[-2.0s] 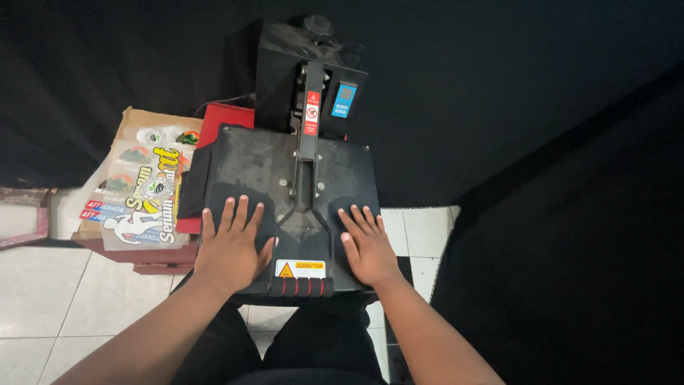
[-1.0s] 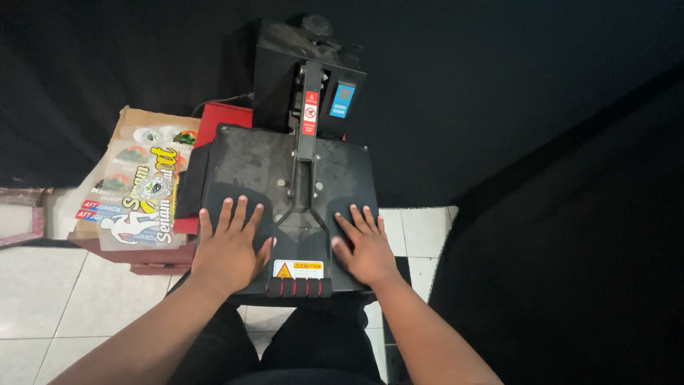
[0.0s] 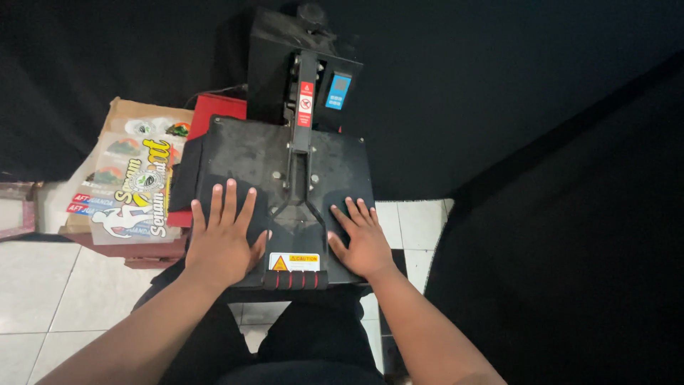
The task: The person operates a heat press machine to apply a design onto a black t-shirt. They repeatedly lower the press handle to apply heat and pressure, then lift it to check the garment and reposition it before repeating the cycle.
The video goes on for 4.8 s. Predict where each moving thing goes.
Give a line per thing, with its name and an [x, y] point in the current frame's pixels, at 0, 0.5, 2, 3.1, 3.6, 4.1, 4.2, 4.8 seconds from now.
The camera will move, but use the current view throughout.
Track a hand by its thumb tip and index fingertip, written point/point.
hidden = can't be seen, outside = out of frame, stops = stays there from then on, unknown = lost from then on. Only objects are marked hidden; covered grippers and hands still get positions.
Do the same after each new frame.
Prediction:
left hand: [266, 232]/[252, 192] [265, 229]/[253, 196] [265, 230]/[253, 197] [265, 232]/[254, 197] [265, 231]/[255, 199] [266, 230]/[254, 200] [267, 232]/[254, 202] [268, 242]/[263, 208]

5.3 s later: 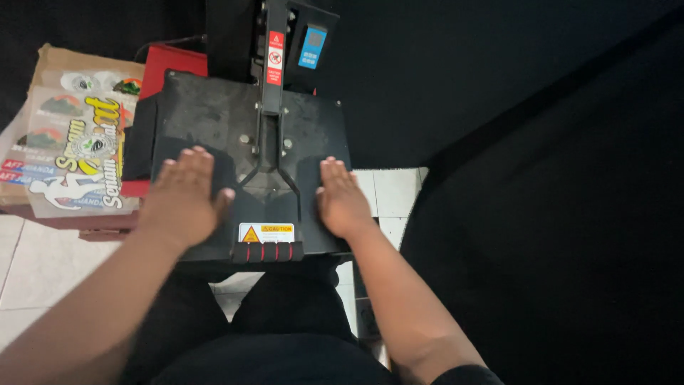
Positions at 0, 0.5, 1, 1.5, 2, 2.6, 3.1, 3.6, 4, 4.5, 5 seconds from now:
black heat press lid with handle: [253, 164] [253, 164] [253, 164] [253, 164] [253, 164] [257, 163] [255, 166] [259, 167] [258, 163] [259, 162] [257, 149]
left hand: [229, 195]/[206, 158] [266, 264]/[260, 212] [227, 233]/[213, 198] [231, 189]/[208, 158] [227, 231]/[212, 190] [217, 227]/[210, 192] [214, 230]/[205, 198] [215, 227]/[206, 188] [177, 230]/[193, 216] [159, 243]/[174, 221] [131, 219]/[157, 203]
right hand: [321, 190]/[325, 164] [274, 262]/[278, 217] [307, 225]/[321, 194] [309, 241]/[323, 208] [304, 201]/[314, 169] [287, 267]/[278, 241] [289, 261]/[291, 249] [362, 234]/[358, 227] [365, 240]/[359, 234] [366, 240]/[359, 232] [392, 216]/[377, 210]

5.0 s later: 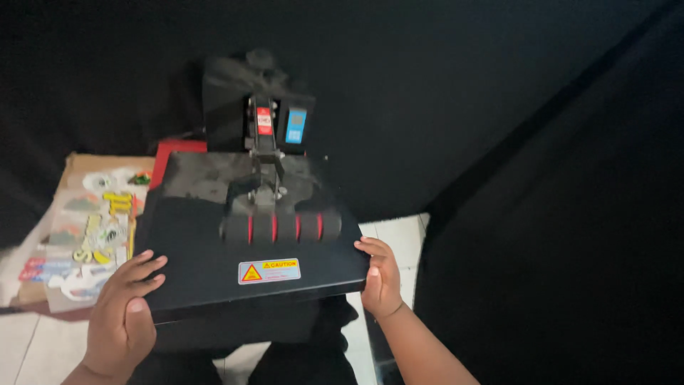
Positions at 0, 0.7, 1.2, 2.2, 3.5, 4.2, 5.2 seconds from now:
black heat press lid with handle: [251, 219] [257, 198] [254, 185] stops
black t-shirt with transfer design: hidden [243, 311] [250, 299] [247, 297] [244, 302] [244, 303] [235, 326]
left hand: [139, 295]/[162, 278] [108, 229]/[145, 220] [207, 304]/[194, 277] [220, 315]/[209, 286] [220, 316]/[200, 286] [219, 349]/[214, 310] [100, 208]/[103, 240]
right hand: [375, 268]/[363, 264] [403, 226]/[390, 228] [306, 283]/[308, 267] [281, 300]/[278, 278] [281, 301]/[280, 276] [278, 339]/[273, 307] [402, 194]/[393, 202]

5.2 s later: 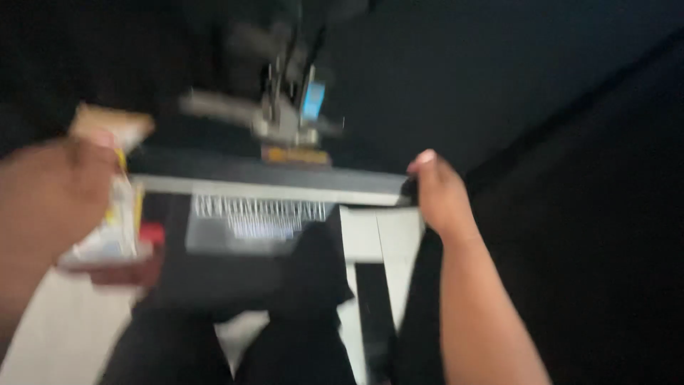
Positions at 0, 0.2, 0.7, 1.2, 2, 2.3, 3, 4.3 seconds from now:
black heat press lid with handle: [273, 144] [274, 151] [270, 186] [266, 216] [260, 208] stops
left hand: [115, 144]/[115, 181] [163, 124]/[139, 169] [151, 201]/[122, 215] [176, 265]/[151, 284] [219, 258]/[206, 223] [238, 249]/[228, 217] [240, 248]/[227, 216] [243, 255]/[238, 228]
right hand: [422, 163]/[411, 172] [403, 175]/[406, 176] [383, 207]/[393, 217] [356, 268]/[368, 269] [340, 261]/[345, 230] [307, 239]/[315, 211] [306, 243]/[311, 211] [306, 242]/[303, 218]

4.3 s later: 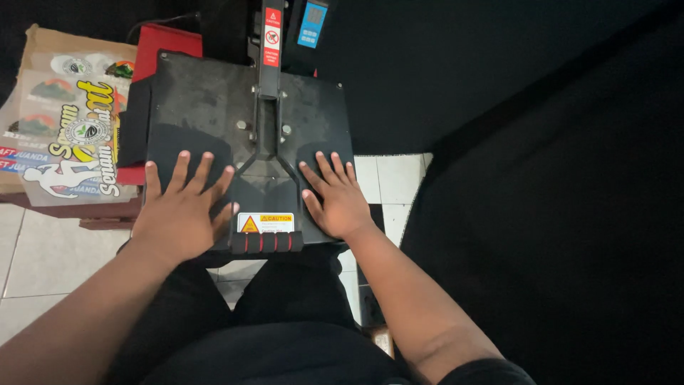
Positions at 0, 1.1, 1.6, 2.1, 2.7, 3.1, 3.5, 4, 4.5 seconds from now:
left hand: [234, 205]/[227, 174] [243, 215]/[225, 169] [248, 191]/[228, 153] [196, 173]/[154, 139] [233, 194]/[206, 150] [243, 213]/[225, 169] [257, 245]/[256, 196] [229, 206]/[207, 163] [238, 199]/[212, 150]
right hand: [304, 192]/[300, 165] [327, 178]/[341, 153] [306, 189]/[326, 158] [308, 187]/[327, 156] [306, 190]/[315, 159] [305, 199]/[297, 168] [279, 237]/[266, 202] [306, 203]/[312, 170] [303, 198]/[308, 162]

